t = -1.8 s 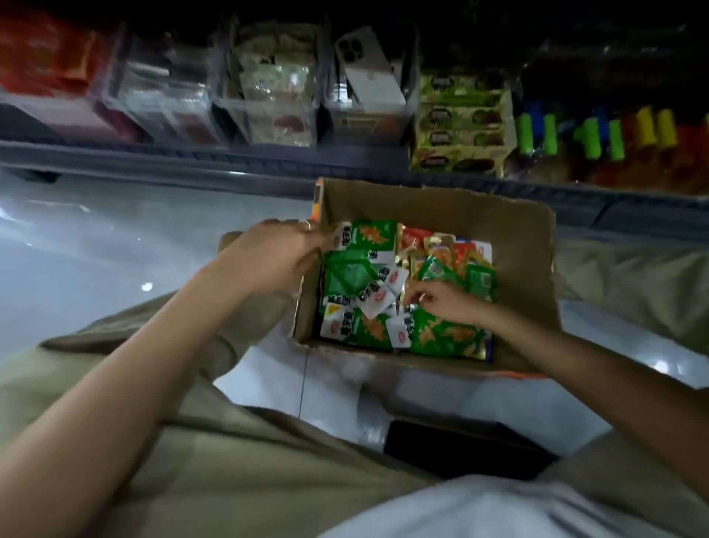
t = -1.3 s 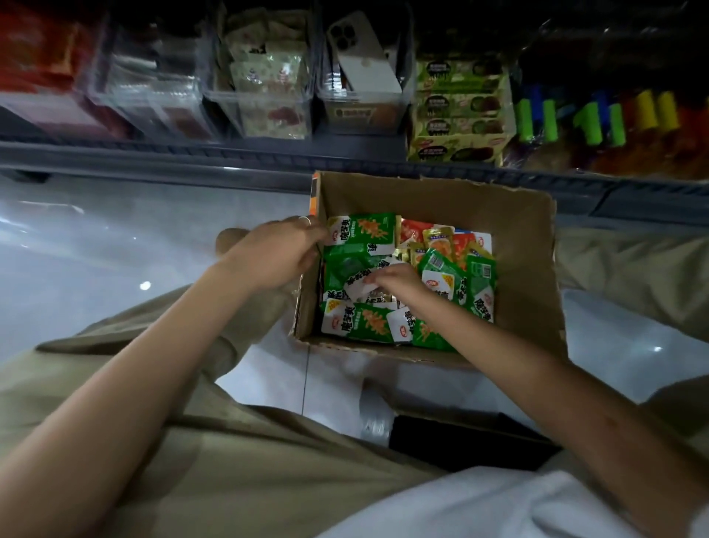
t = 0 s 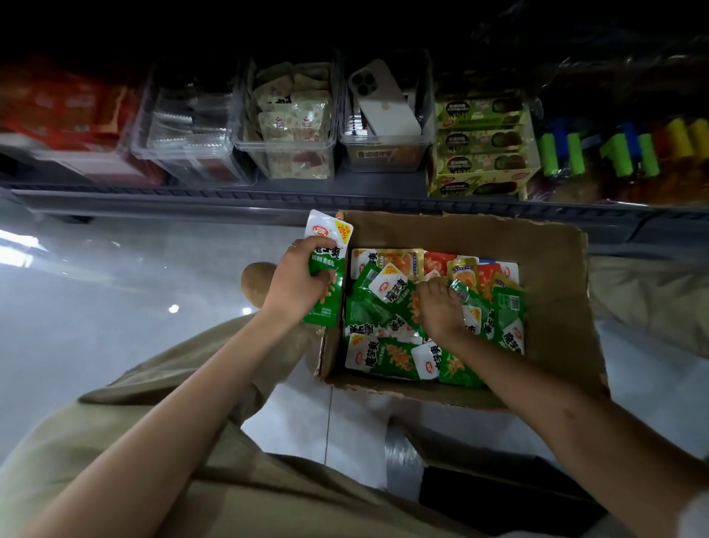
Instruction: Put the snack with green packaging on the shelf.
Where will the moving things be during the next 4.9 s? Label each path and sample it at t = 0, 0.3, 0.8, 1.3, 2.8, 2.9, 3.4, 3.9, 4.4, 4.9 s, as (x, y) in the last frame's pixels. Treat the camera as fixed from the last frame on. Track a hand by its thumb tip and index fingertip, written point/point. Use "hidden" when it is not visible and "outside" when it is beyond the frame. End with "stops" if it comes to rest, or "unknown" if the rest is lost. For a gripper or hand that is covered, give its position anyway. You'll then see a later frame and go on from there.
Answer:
green and white snack packet: (327, 267) (325, 266) (394, 163) outside hidden hidden hidden hidden hidden hidden
green and white snack packet: (376, 294) (382, 296) (430, 204) outside outside outside outside outside outside outside
left hand: (329, 269)/(334, 241) (316, 264)/(333, 238) (413, 175)/(420, 197) outside outside outside outside outside outside outside
right hand: (422, 312)/(422, 283) (413, 301)/(417, 294) (409, 239)/(402, 233) outside outside outside outside outside outside outside

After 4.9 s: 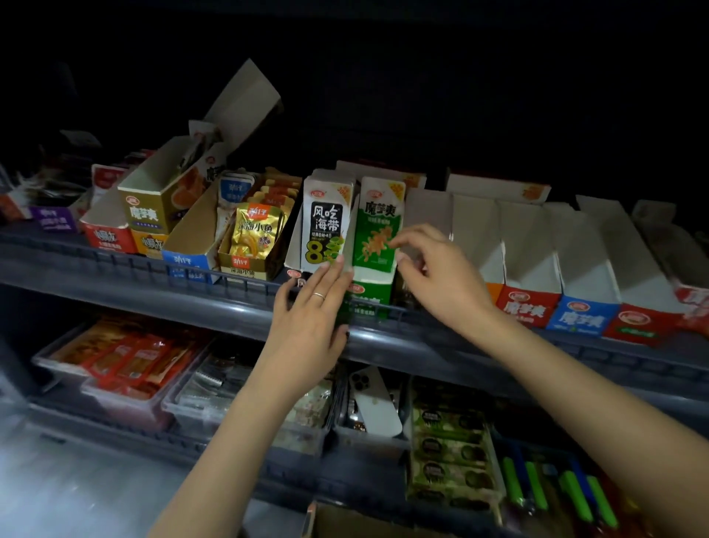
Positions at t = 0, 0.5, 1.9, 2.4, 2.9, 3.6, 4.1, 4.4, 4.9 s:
green and white snack packet: hidden hidden outside outside outside outside (382, 433) hidden hidden
green and white snack packet: hidden outside outside outside outside outside (411, 515) (423, 425) (385, 309)
left hand: (341, 326)/(349, 269) (403, 520)/(402, 513) outside outside/(304, 533) outside outside (404, 505)/(406, 471) (403, 421)/(387, 345) (382, 330)/(368, 285)
right hand: (396, 249)/(386, 243) outside outside outside outside outside (415, 514)/(422, 512) (422, 412)/(461, 363) (392, 313)/(398, 275)

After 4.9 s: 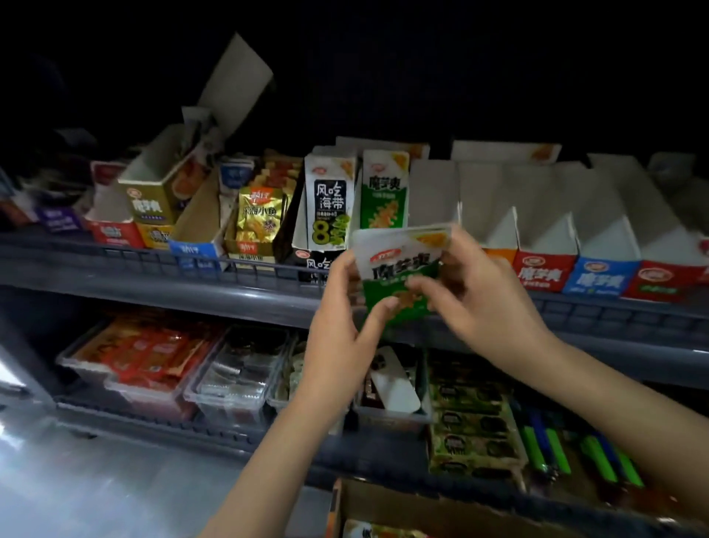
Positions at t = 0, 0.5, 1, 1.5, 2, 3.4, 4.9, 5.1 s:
green and white snack packet: (400, 272) (380, 170) (378, 203) (384, 196) (380, 198) (380, 198) hidden hidden
left hand: (396, 299)/(379, 254) (360, 275)/(360, 254) (358, 271)/(360, 254) (357, 272)/(360, 255) (356, 275)/(359, 254) (354, 287)/(360, 257) outside outside
right hand: (406, 280)/(409, 240) (388, 170)/(397, 133) (388, 199)/(395, 180) (396, 181)/(407, 167) (391, 200)/(391, 181) (391, 225)/(372, 192) outside outside

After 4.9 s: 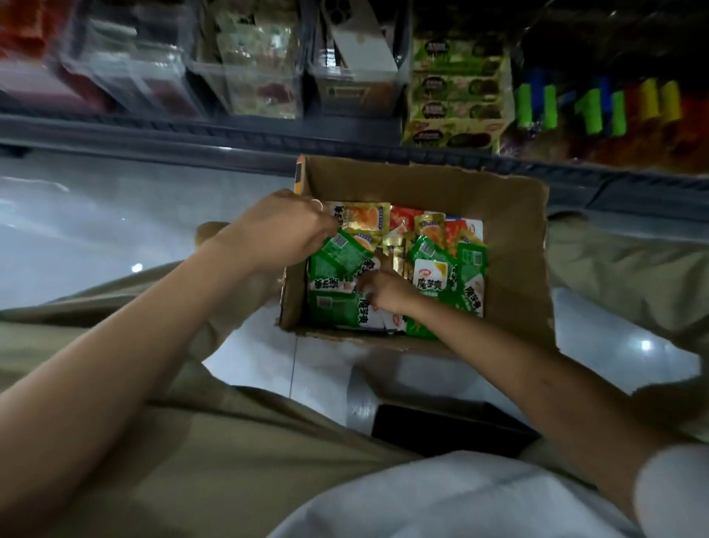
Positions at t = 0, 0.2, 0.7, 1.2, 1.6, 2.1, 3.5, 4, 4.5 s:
green and white snack packet: (349, 255) (350, 252) (346, 237) (346, 226) (346, 209) (407, 111) hidden hidden hidden
green and white snack packet: (428, 286) (428, 286) (428, 286) (426, 298) (412, 246) (395, 193) hidden hidden hidden
left hand: (322, 227)/(330, 229) (313, 231)/(320, 234) (342, 251)/(358, 217) (335, 236)/(352, 183) (338, 224)/(355, 204) (384, 213)/(383, 188) unknown
right hand: (376, 297)/(357, 286) (377, 279)/(376, 269) (380, 237)/(382, 232) (435, 294)/(429, 253) (422, 238)/(421, 221) (403, 178)/(416, 163) unknown

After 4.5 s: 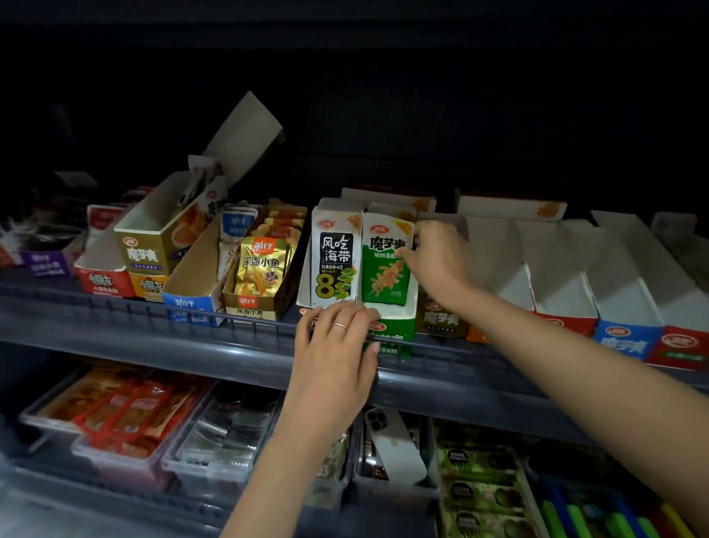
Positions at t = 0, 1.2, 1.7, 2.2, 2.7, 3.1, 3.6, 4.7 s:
green and white snack packet: (387, 260) (386, 257) (387, 256) (394, 276) stops
left hand: (371, 341)/(377, 318) (375, 347)/(377, 321) (372, 347)/(376, 323) (388, 379)/(398, 355) outside outside outside outside
right hand: (398, 246)/(404, 245) (394, 289)/(374, 246) (389, 286)/(376, 240) (436, 322)/(418, 318) outside outside outside outside

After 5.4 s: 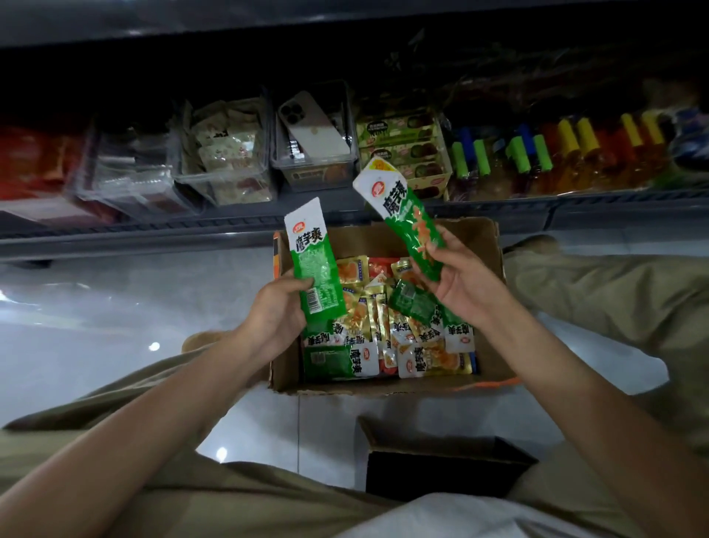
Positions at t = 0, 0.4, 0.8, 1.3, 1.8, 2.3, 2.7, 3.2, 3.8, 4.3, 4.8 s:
green and white snack packet: (404, 216) (384, 234) (358, 256) (395, 182) outside outside outside outside outside outside outside
green and white snack packet: (315, 266) (309, 252) (323, 226) hidden hidden hidden hidden hidden hidden hidden hidden
left hand: (315, 279)/(328, 265) (310, 244)/(330, 253) (337, 246)/(364, 242) (380, 205)/(390, 146) (303, 3)/outside outside outside outside outside outside outside
right hand: (424, 247)/(418, 224) (398, 267)/(392, 257) (350, 297)/(361, 294) (395, 154)/(401, 104) outside unknown

